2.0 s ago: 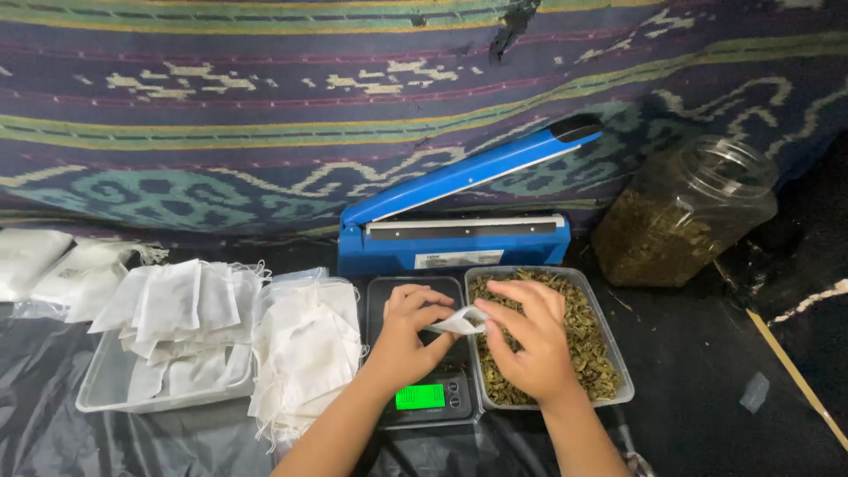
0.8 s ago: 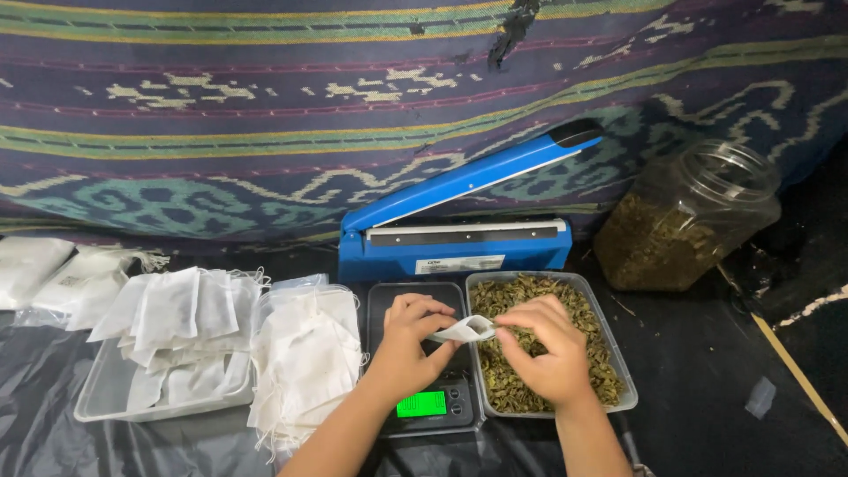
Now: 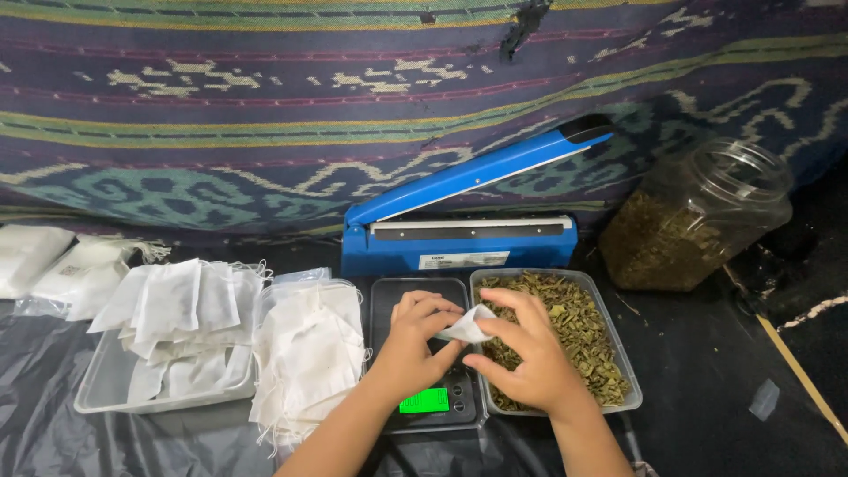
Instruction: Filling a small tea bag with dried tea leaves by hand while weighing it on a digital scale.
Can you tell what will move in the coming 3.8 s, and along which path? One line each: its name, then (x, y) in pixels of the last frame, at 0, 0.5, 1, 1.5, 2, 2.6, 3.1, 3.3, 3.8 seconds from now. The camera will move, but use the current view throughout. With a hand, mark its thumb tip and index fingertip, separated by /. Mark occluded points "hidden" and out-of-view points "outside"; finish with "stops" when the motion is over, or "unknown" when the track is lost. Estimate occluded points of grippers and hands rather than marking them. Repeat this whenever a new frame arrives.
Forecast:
small white drawstring tea bag: (469, 326) (468, 343) (435, 331) (435, 331) (435, 331) (438, 331) (434, 307) (441, 312) (441, 311)
left hand: (463, 341)/(467, 323) (467, 336)/(471, 329) (431, 312)/(425, 287) (433, 307)/(434, 297) (435, 308)/(437, 304) (439, 323)/(431, 308) (430, 307)/(433, 296) (437, 310)/(440, 297) (443, 315)/(440, 297)
right hand: (468, 357)/(470, 326) (485, 340)/(495, 312) (498, 326)/(493, 318) (498, 326)/(492, 321) (493, 332)/(487, 328) (485, 338)/(479, 330) (464, 405)/(480, 414) (458, 406)/(462, 410) (459, 404)/(482, 414)

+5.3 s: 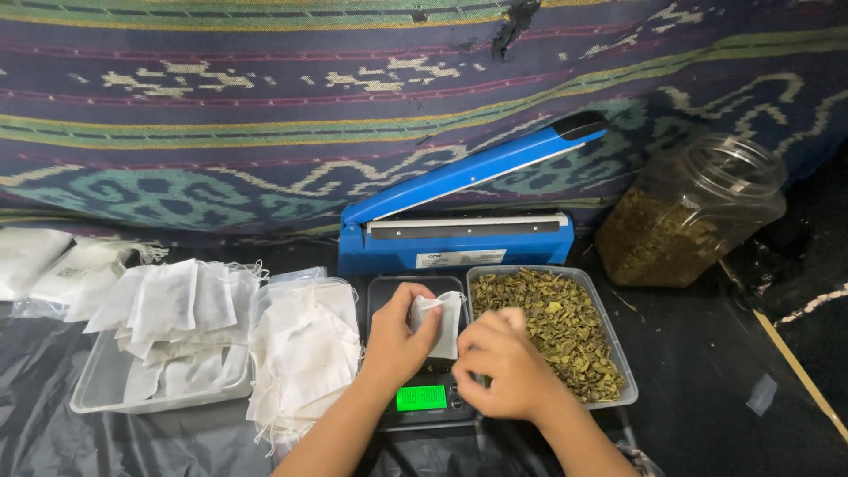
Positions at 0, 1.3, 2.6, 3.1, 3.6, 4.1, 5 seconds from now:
small white drawstring tea bag: (437, 325) (433, 330) (457, 319) (457, 326) (452, 328) (451, 313) (429, 311)
left hand: (435, 310)/(431, 307) (427, 310)/(423, 283) (465, 338)/(460, 308) (452, 336)/(456, 318) (459, 344)/(459, 314) (452, 323)/(452, 307) (425, 309)/(424, 291)
right hand: (458, 367)/(469, 381) (479, 326)/(476, 310) (482, 334)/(473, 317) (464, 347)/(454, 328) (479, 331)/(470, 322) (475, 334)/(482, 293) (472, 339)/(466, 311)

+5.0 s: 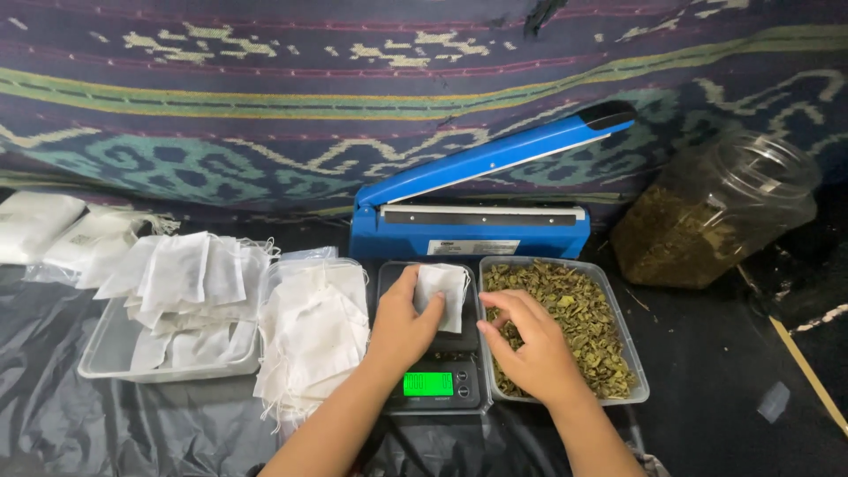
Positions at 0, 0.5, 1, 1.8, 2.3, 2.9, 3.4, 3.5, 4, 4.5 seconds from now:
small white drawstring tea bag: (441, 297) (437, 303) (434, 305) (434, 305) (434, 305) (434, 305) (434, 305) (434, 305) (436, 306) (472, 308)
left hand: (438, 294)/(437, 276) (431, 297)/(425, 278) (422, 280)/(421, 262) (425, 282)/(432, 279) (426, 284)/(433, 280) (425, 284)/(434, 281) (425, 284)/(433, 282) (426, 284)/(433, 281) (429, 296)/(422, 280) (475, 321)/(470, 290)
right hand: (485, 327)/(480, 298) (484, 328)/(478, 303) (484, 326)/(478, 304) (483, 329)/(475, 318) (479, 332)/(473, 326) (476, 335)/(470, 330) (476, 337)/(470, 332) (476, 337)/(471, 333) (477, 337)/(471, 334) (494, 315)/(492, 287)

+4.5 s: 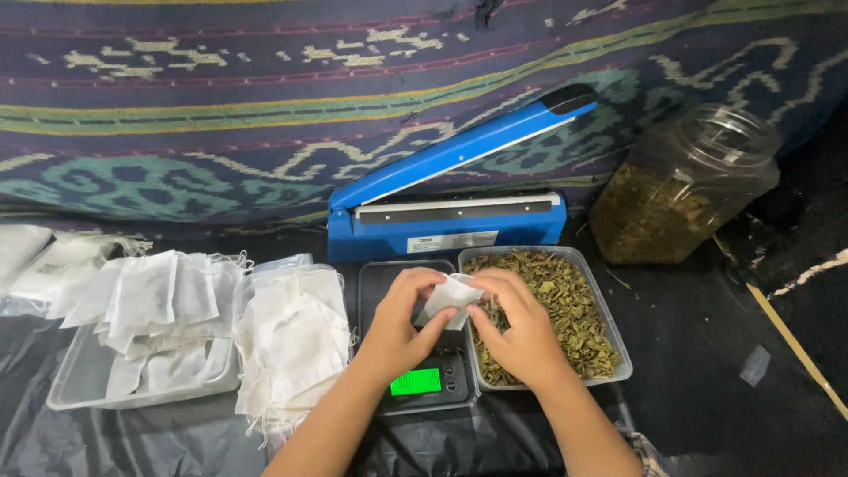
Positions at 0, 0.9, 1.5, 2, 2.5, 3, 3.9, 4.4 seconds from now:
left hand: (454, 313)/(445, 283) (448, 320)/(448, 297) (446, 310)/(438, 294) (448, 315)/(439, 296) (449, 311)/(442, 294) (448, 314)/(443, 296) (453, 320)/(446, 303) (450, 315)/(439, 302)
right hand: (472, 306)/(468, 278) (467, 316)/(459, 306) (490, 314)/(488, 309) (498, 275)/(493, 268) (467, 281)/(455, 277) stops

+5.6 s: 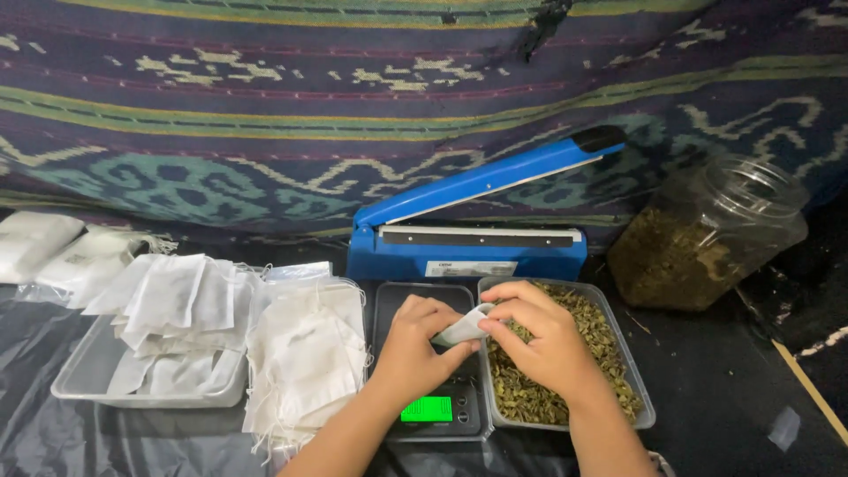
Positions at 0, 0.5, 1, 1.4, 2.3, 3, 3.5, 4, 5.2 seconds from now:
small white drawstring tea bag: (465, 327) (465, 350) (439, 336) (433, 336) (433, 336) (440, 339) (436, 335) (437, 330) (469, 339)
left hand: (477, 347)/(471, 326) (479, 340)/(477, 326) (438, 320)/(443, 304) (439, 307)/(431, 280) (443, 309)/(446, 307) (444, 335)/(441, 329) (444, 330)/(434, 322) (450, 321)/(439, 298) (470, 337)/(477, 324)
right hand: (485, 323)/(482, 321) (483, 334)/(476, 307) (491, 318)/(480, 315) (490, 318)/(481, 320) (490, 320)/(480, 321) (490, 324)/(480, 323) (491, 326)/(481, 327) (491, 326)/(482, 329) (483, 338)/(475, 302)

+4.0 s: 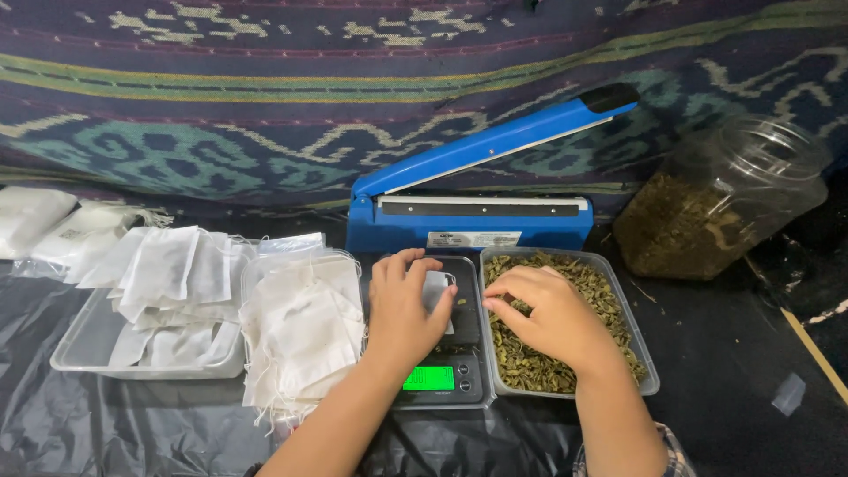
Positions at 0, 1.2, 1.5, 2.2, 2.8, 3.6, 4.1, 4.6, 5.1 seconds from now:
small white drawstring tea bag: (436, 301) (469, 309) (469, 307) (475, 294) (471, 291) (467, 276) (476, 286) (479, 293) (467, 299)
left hand: (450, 292)/(438, 269) (469, 308)/(477, 294) (472, 307)/(461, 259) (469, 302)/(469, 291) (468, 305)/(472, 282) (465, 291)/(462, 279) (468, 297)/(467, 283) (474, 308)/(471, 289) (475, 310)/(473, 294)
right hand: (491, 296)/(483, 300) (483, 308)/(475, 272) (495, 294)/(480, 284) (489, 306)/(482, 297) (493, 299)/(478, 291) (513, 284)/(506, 265) (517, 297)/(510, 294) (508, 281)/(507, 268) (487, 301)/(488, 282)

